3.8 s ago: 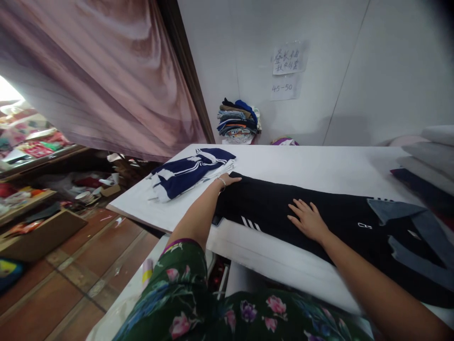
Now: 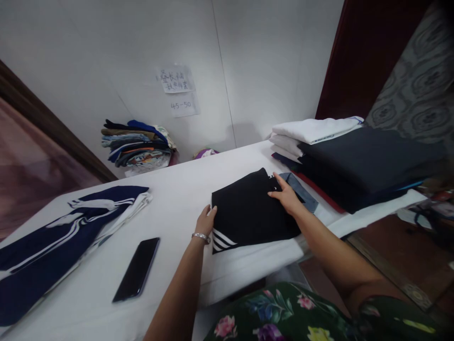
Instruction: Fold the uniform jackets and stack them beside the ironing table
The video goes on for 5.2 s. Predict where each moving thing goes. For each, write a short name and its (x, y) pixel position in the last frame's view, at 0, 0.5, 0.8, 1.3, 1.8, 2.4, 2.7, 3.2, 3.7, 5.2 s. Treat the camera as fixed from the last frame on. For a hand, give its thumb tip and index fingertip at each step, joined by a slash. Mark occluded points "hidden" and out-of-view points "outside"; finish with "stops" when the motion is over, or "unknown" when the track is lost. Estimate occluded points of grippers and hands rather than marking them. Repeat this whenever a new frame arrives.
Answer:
black jacket with white stripes and grey collar: (255, 210) (270, 208) (270, 207) (268, 208) (268, 210) (232, 218) (233, 222) (238, 222) (233, 221) (232, 220)
left hand: (215, 206)/(211, 205) (238, 208)/(229, 198) (254, 214)/(245, 201) (255, 217)/(246, 204) (234, 203)/(225, 199) (205, 210)/(202, 208) (202, 215)/(190, 209) (223, 225)/(214, 214) (213, 222)/(212, 215) (225, 253)/(224, 240)
right hand: (269, 193)/(273, 172) (296, 189)/(299, 175) (298, 191)/(300, 176) (275, 190)/(278, 181) unknown

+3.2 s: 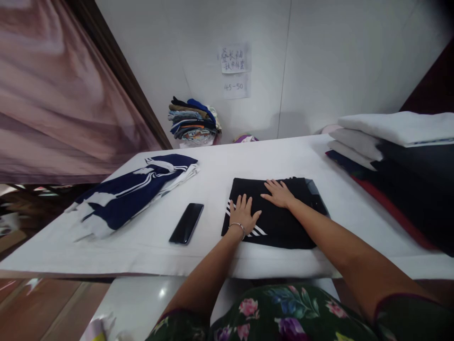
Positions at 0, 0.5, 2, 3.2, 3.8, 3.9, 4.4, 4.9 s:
left hand: (260, 210)/(251, 197) (252, 204)/(250, 198) (260, 236)/(260, 224) (256, 232)/(260, 230) (252, 212)/(246, 199) stops
right hand: (262, 195)/(263, 184) (300, 204)/(293, 195) (309, 232)/(300, 228) (275, 230)/(274, 211) (275, 193)/(279, 182) (279, 192)/(284, 182) (282, 199)/(286, 188) (281, 220)/(281, 203)

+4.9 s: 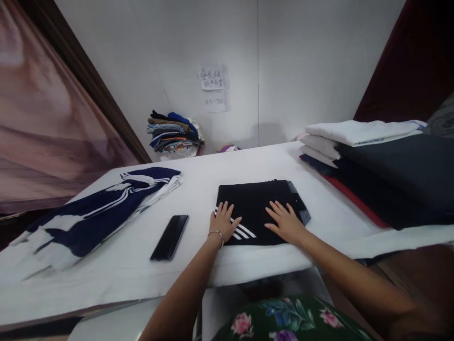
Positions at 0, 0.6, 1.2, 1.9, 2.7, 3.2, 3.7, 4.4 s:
black jacket with white stripes and grey collar: (258, 212) (257, 212) (276, 212) (272, 215) (263, 211) (263, 209) (272, 216) (269, 218)
left hand: (239, 218)/(233, 206) (221, 201)/(215, 200) (243, 210)/(237, 207) (240, 211)/(234, 208) (238, 207)/(234, 207) unknown
right hand: (266, 222)/(265, 206) (293, 204)/(298, 190) (303, 197)/(302, 185) (257, 199)/(255, 190) (299, 192)/(303, 182) (306, 195)/(309, 183) (309, 196)/(313, 181) (267, 194)/(266, 186)

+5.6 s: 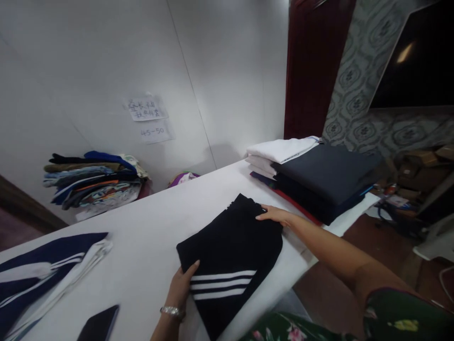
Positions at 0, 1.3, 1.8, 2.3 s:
black jacket with white stripes and grey collar: (231, 258) (336, 155) (325, 163) (323, 168)
left hand: (198, 261)/(198, 260) (299, 156)/(291, 152) (292, 152)/(293, 157) unknown
right hand: (257, 219)/(253, 210) (374, 119)/(386, 99) (347, 147)/(349, 138) (296, 145)/(295, 139)

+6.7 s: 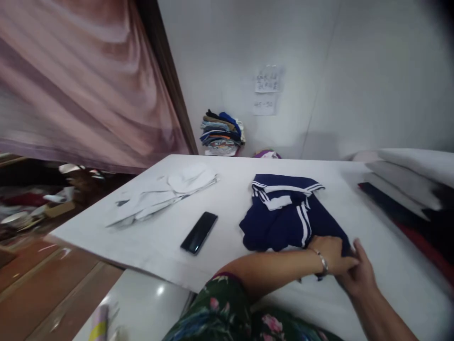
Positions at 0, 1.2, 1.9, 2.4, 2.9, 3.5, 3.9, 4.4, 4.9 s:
navy zip jacket with white trim: (291, 218) (298, 239) (294, 213) (293, 223) (298, 234) (290, 231) (285, 236) (285, 231) (282, 236)
left hand: (363, 258)/(341, 244) (285, 212)/(286, 198) (260, 156)/(251, 153) (259, 193)/(257, 203) (257, 228)/(258, 226) (250, 241)/(250, 234) (232, 230)/(231, 223) (233, 223)/(229, 223) (256, 195)/(248, 190)
right hand: (349, 239)/(337, 234) (335, 244)/(329, 241) (337, 241)/(329, 238) (335, 241)/(325, 235) (350, 248)/(346, 239) (288, 258)/(286, 246) outside (367, 245)/(361, 232) (330, 209)/(330, 198)

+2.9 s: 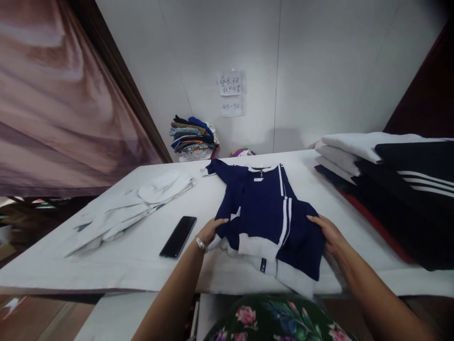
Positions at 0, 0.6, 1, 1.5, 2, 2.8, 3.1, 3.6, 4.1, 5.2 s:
navy zip jacket with white trim: (266, 218) (259, 217) (254, 221) (257, 219) (257, 224) (261, 220) (251, 207) (249, 212) (248, 206) (253, 211)
left hand: (230, 220)/(232, 219) (225, 233)/(226, 228) (207, 227)/(207, 222) (209, 221)/(207, 223) (229, 192)/(222, 189) (224, 167)/(222, 168) (213, 153)/(210, 155) (226, 186)/(224, 182) (271, 242)/(266, 241) (310, 249)/(308, 242)
right hand: (305, 219)/(303, 213) (259, 240)/(257, 230) (362, 182)/(362, 177) (316, 214)/(313, 204) (292, 192)/(292, 183) (294, 166)/(294, 165) (294, 146)/(296, 146) (276, 191)/(274, 188) (299, 215)/(299, 204) (338, 145)/(350, 139)

